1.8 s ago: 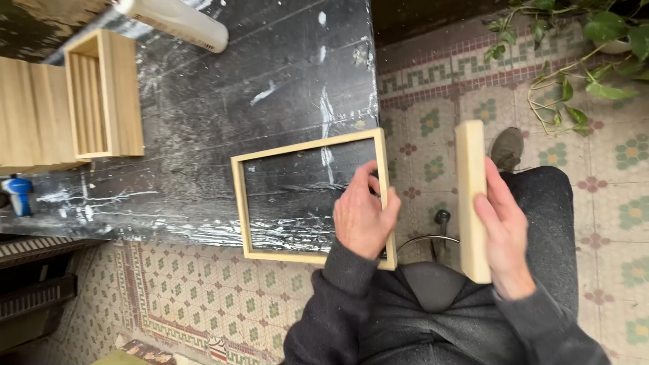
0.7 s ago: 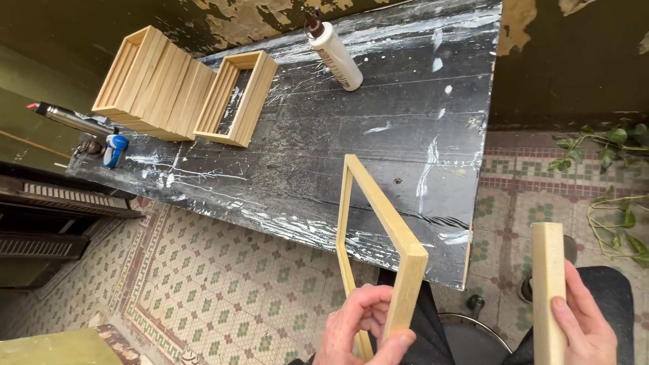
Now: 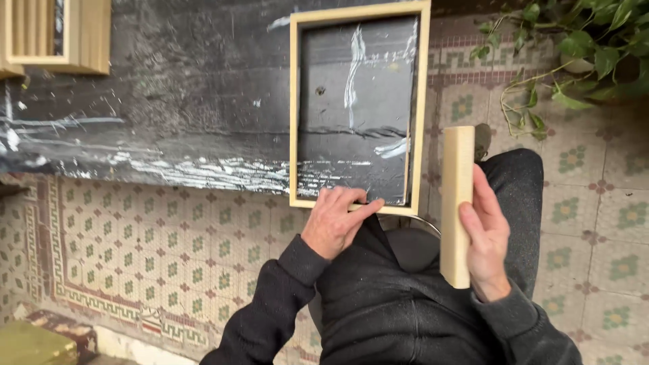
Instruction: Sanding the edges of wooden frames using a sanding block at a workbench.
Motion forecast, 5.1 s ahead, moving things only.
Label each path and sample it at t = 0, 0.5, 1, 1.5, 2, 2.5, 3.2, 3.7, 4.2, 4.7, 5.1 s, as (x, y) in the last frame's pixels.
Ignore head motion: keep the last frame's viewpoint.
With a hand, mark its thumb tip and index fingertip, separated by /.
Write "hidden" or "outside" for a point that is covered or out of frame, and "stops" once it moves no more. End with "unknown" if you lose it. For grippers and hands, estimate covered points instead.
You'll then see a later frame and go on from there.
rectangular wooden frame: (357, 108) (355, 103) (355, 106) (350, 113) (349, 118) (345, 112) (358, 105) (358, 107) (360, 103) (360, 106) (345, 118)
wooden sanding block: (457, 207) (426, 205) (434, 173) (425, 133) (424, 132) (419, 136) (423, 143) (413, 110) (421, 99) (425, 122) (419, 134)
left hand: (361, 216)/(379, 199) (359, 214)/(376, 192) (400, 215)/(409, 177) (398, 218)/(405, 162) (401, 219)/(402, 159) (403, 219)/(402, 156) (404, 214)/(409, 154) (403, 211)/(399, 150) (407, 212)/(404, 147) (404, 211)/(406, 142) (397, 221)/(401, 145)
right hand: (464, 206)/(474, 169) (425, 210)/(441, 173) (436, 176)/(455, 143) (424, 122)/(441, 90) (419, 124)/(442, 91) (414, 131)/(440, 94) (420, 143)/(440, 110) (412, 98)/(419, 72) (417, 89)/(426, 56) (422, 113)/(435, 77) (420, 150)/(437, 117)

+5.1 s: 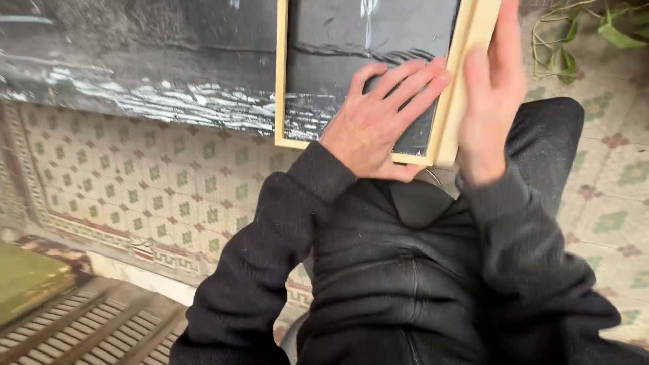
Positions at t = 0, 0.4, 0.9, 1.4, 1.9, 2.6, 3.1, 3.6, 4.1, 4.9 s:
rectangular wooden frame: (367, 30) (366, 40) (369, 38) (371, 31) (376, 28) (366, 43) (369, 44) (365, 48) (361, 54) (358, 61)
wooden sanding block: (469, 61) (463, 72) (456, 117) (450, 140) (455, 116) outside outside outside outside outside
left hand: (418, 175)/(442, 76) (421, 178)/(443, 79) (422, 183)/(442, 80) (421, 177)/(437, 69) (418, 177)/(434, 69) (423, 169)/(443, 68) (426, 171)/(430, 87) (419, 175)/(426, 92) stops
right hand: (468, 85)/(499, 36) (467, 74)/(504, 19) (450, 125)/(491, 72) (444, 148)/(482, 98) (456, 100)/(490, 58) outside outside outside outside outside

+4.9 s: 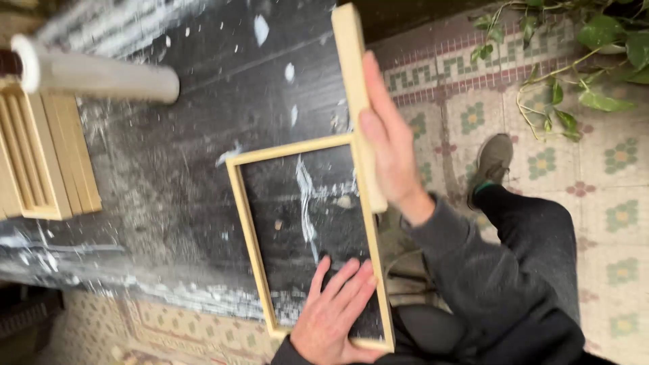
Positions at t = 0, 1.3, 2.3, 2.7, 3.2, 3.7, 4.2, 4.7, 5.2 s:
rectangular wooden frame: (310, 246) (323, 225) (307, 227) (307, 233) (307, 231) (314, 227) stops
wooden sanding block: (360, 109) (385, 214) (383, 314) (381, 299) (375, 348) (377, 311) (378, 313) (374, 315) (381, 289)
left hand: (384, 345)/(369, 271) (373, 346)/(364, 263) (377, 343)/(356, 268) (378, 346)/(360, 272) (381, 349)/(357, 275) (385, 354)/(361, 269) (381, 350)/(356, 267) (378, 352)/(360, 274) (374, 353)/(359, 277)
right hand: (368, 114)/(374, 64) (377, 225)/(403, 171) (378, 332)/(403, 280) (371, 323)/(397, 274) (371, 353)/(376, 322) (371, 320)/(393, 274) (367, 313)/(395, 263) (369, 319)/(378, 289) (379, 294)/(380, 262)

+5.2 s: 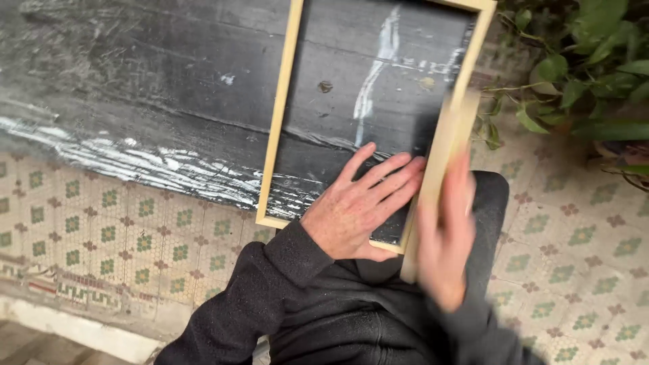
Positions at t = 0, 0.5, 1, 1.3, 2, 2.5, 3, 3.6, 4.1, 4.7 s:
rectangular wooden frame: (365, 120) (364, 120) (368, 123) (364, 115) (368, 111) (369, 103) (368, 100) (367, 100) (374, 99) (376, 108)
wooden sanding block: (439, 188) (485, 65) (488, 37) (415, 244) (482, 203) (431, 233) (467, 134) (415, 235) (435, 190) (482, 55)
left hand: (391, 258)/(418, 173) (389, 263)/(418, 174) (391, 261)/(418, 174) (395, 256)/(418, 174) (396, 257)/(413, 170) (399, 230)/(407, 188) (392, 236)/(410, 193) (396, 235)/(410, 189) (393, 241)/(411, 193) (390, 245)/(410, 196)
right hand: (426, 196)/(457, 156) (500, 45)/outside (485, 38)/outside (411, 245)/(435, 210) (500, 206)/(497, 169) (436, 247)/(452, 212) (449, 162)/(485, 128) (412, 236)/(433, 202) (423, 198)/(450, 164) (473, 50)/outside

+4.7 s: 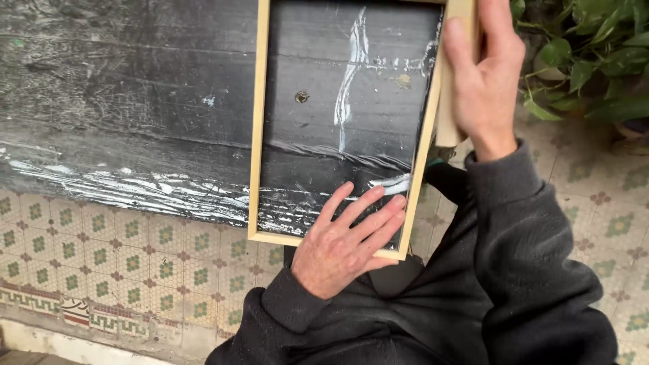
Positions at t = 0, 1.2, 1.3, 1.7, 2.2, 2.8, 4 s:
rectangular wooden frame: (345, 122) (339, 112) (341, 117) (326, 118) (424, 69) (338, 106) (346, 99)
wooden sanding block: (456, 46) (450, 157) (451, 165) (459, 165) (464, 161) (465, 158) (412, 132)
left hand: (387, 263)/(400, 209) (393, 229)/(395, 195) (390, 231)/(396, 202) (382, 230)/(401, 216) outside (367, 234)/(393, 209) (365, 231)/(386, 212)
right hand: (444, 43)/outside (448, 159)/(455, 131) (450, 162)/(457, 135) (455, 155)/(458, 127) (460, 155)/(464, 126) (462, 160)/(471, 128) (408, 119)/(426, 81)

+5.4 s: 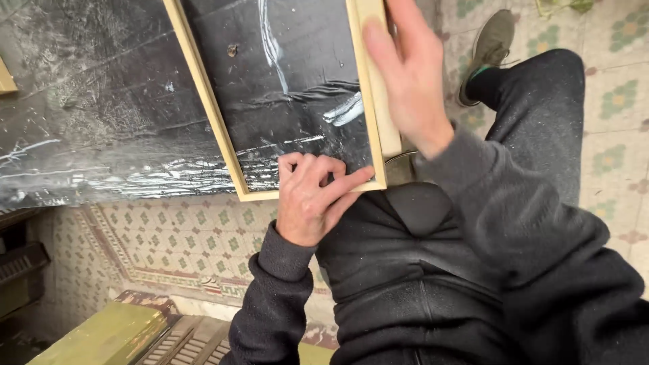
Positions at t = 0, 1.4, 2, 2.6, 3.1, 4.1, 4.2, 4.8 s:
rectangular wooden frame: (279, 66) (257, 104) (274, 69) (279, 62) (278, 74) outside outside outside
wooden sanding block: (379, 56) (388, 84) (389, 186) (380, 136) (374, 103) (551, 81) (559, 66) outside
left hand: (359, 193)/(370, 169) (344, 186)/(357, 178) (353, 195)/(364, 172) (354, 190)/(361, 168) (357, 195)/(364, 173) outside outside outside
right hand: (374, 58)/(387, 5) (373, 46)/outside (389, 200)/(401, 147) (377, 149)/(383, 94) (369, 112)/(378, 50) (568, 96)/(562, 43) (559, 67)/(561, 7) outside/(357, 351)

